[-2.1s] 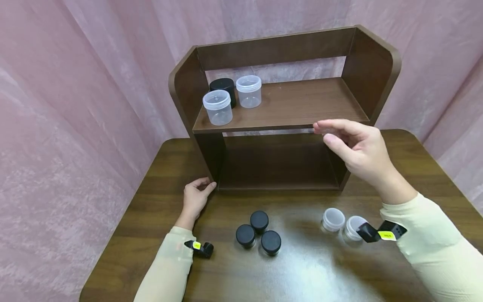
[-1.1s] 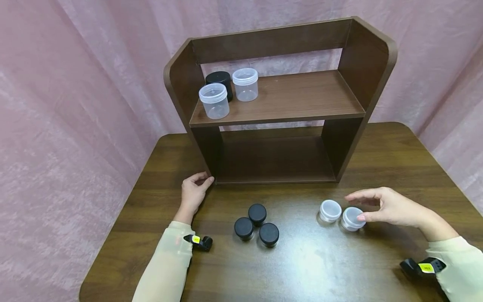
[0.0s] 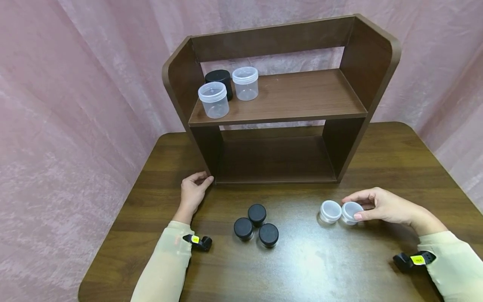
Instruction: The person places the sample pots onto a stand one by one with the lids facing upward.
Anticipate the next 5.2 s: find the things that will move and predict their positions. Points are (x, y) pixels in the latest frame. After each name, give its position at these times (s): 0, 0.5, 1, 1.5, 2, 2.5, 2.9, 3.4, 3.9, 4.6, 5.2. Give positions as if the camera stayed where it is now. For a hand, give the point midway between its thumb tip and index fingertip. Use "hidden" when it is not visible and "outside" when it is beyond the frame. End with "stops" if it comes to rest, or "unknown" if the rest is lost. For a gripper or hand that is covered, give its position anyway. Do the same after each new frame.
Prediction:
small clear plastic pot with translucent lid: (351, 213) (351, 201) (354, 189) (356, 187) (355, 189) (351, 191) (347, 185) (335, 177) (318, 165) (293, 137) (268, 105)
right hand: (347, 209) (346, 197) (350, 185) (351, 185) (350, 187) (346, 189) (343, 182) (333, 172) (316, 159) (293, 131) (266, 99)

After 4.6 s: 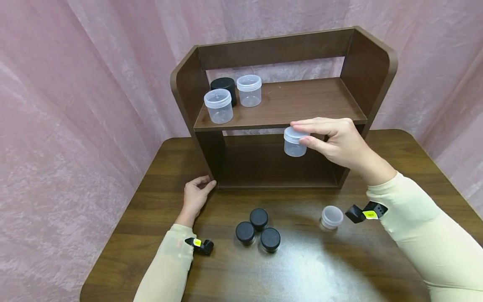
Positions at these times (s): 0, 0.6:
small clear plastic pot with translucent lid: (296, 141) (272, 110)
right hand: (295, 136) (269, 105)

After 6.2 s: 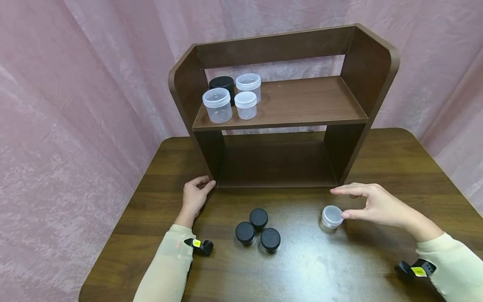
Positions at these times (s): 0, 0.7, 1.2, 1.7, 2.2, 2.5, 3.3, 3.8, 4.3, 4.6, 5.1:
small clear plastic pot with translucent lid: (331, 217) (331, 220) (331, 219) (328, 218) (325, 215) (324, 214) (321, 211) (321, 207) (321, 201) (320, 197) (319, 188)
right hand: (333, 204) (326, 219) (326, 220) (324, 216) (320, 214) (318, 213) (317, 207) (317, 203) (317, 196) (317, 192) (317, 183)

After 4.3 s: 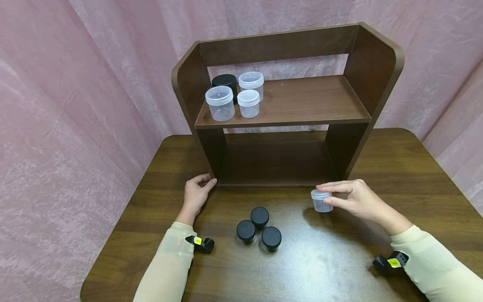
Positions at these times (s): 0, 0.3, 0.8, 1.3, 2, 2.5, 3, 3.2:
small clear plastic pot with translucent lid: (322, 200) (321, 196) (321, 187) (317, 177) (310, 153) (306, 127) (298, 101) (295, 97)
right hand: (319, 195) (319, 191) (319, 183) (316, 174) (311, 150) (309, 124) (299, 98) (295, 94)

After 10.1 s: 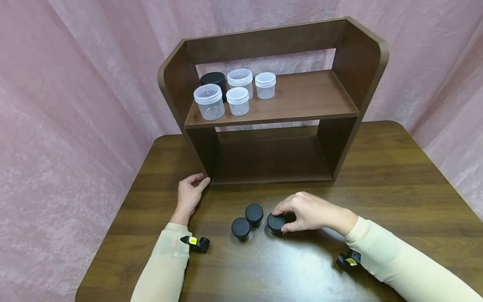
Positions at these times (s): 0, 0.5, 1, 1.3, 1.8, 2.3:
small black pot with black lid: (276, 223) (284, 205) stops
right hand: (275, 222) (283, 204) (283, 203) (281, 201) (280, 206) (277, 203)

